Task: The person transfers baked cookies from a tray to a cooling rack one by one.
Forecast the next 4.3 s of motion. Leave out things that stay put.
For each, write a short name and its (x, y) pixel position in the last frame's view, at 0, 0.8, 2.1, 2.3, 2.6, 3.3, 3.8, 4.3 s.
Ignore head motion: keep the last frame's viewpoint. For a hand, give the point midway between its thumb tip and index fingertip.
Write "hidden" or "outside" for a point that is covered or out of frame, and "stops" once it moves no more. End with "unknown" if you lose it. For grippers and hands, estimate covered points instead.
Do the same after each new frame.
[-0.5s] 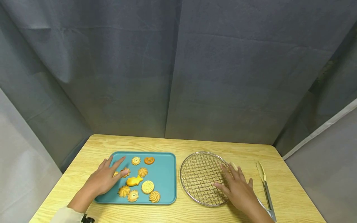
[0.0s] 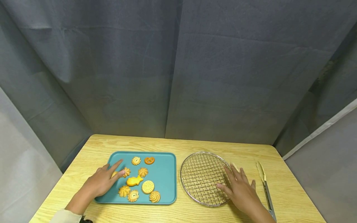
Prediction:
metal tongs with cream tips: (259, 193) (259, 193) (259, 193) (259, 193) (259, 193) (254, 186) stops
left hand: (131, 164) (124, 164) (116, 176) stops

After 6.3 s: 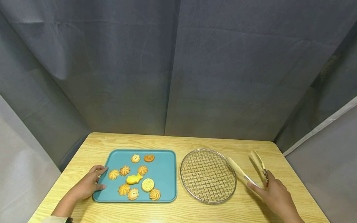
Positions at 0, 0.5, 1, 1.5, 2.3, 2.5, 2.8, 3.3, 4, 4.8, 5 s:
metal tongs with cream tips: (257, 180) (253, 180) (249, 179) (245, 178) (235, 178) (232, 178) (227, 178) (216, 180) (207, 183) (194, 186) (191, 187)
right hand: (261, 174) (257, 174) (254, 175) (249, 174) (238, 174) (236, 173) (230, 174) (220, 176) (211, 179) (199, 183) (195, 184)

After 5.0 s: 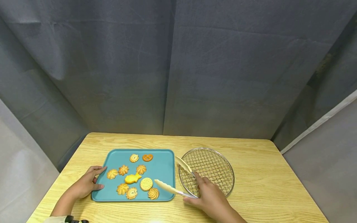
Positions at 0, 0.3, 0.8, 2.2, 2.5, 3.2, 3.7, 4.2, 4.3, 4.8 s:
metal tongs with cream tips: (189, 185) (184, 187) (178, 189) (170, 192) (169, 192) (166, 194) (166, 193) (166, 192) (166, 191) (169, 187)
round yellow dotted cookie: (146, 184) (146, 184) (146, 184) (146, 184) (146, 184) (145, 185) (146, 183) (146, 182) (146, 181) (149, 176)
right hand: (193, 182) (189, 185) (183, 187) (174, 190) (174, 190) (173, 191) (172, 190) (172, 189) (172, 188) (175, 184)

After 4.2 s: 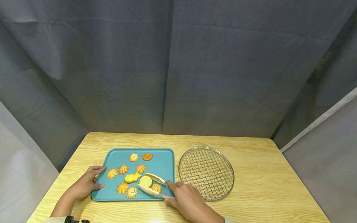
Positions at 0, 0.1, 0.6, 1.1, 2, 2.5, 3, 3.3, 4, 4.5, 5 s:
metal tongs with cream tips: (166, 191) (166, 190) (168, 186) (173, 183) (180, 181) (187, 178) (192, 176) (194, 175) (200, 173) (204, 173) (205, 173)
round yellow dotted cookie: (146, 181) (146, 180) (148, 175) (154, 171) (162, 169) (169, 165) (174, 163) (177, 162) (185, 159) (189, 159) (190, 160)
right hand: (171, 188) (171, 187) (175, 183) (179, 181) (186, 179) (192, 176) (196, 174) (199, 173) (205, 171) (208, 171) (209, 172)

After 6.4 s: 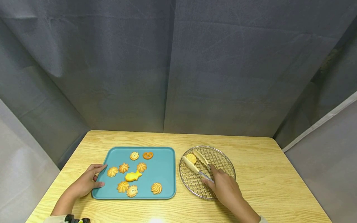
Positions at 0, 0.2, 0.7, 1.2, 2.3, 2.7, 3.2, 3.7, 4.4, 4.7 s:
metal tongs with cream tips: (206, 172) (206, 172) (205, 172) (204, 173) (199, 176) (197, 178) (194, 181) (192, 184) (187, 186) (185, 187)
right hand: (212, 171) (211, 170) (210, 170) (209, 172) (205, 175) (203, 176) (201, 179) (198, 182) (193, 184) (192, 185)

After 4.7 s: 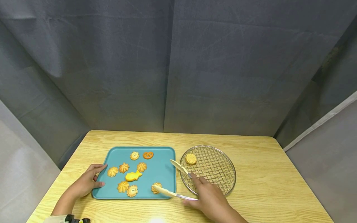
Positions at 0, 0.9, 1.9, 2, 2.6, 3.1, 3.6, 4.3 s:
metal tongs with cream tips: (185, 187) (181, 189) (178, 191) (178, 191) (177, 193) (177, 193) (178, 192) (179, 191)
golden spiral swirl cookie: (156, 188) (156, 188) (157, 185) (157, 185) (158, 184) (159, 182) (159, 182) (161, 179)
right hand: (192, 185) (187, 187) (184, 189) (184, 190) (183, 192) (183, 191) (184, 190) (185, 189)

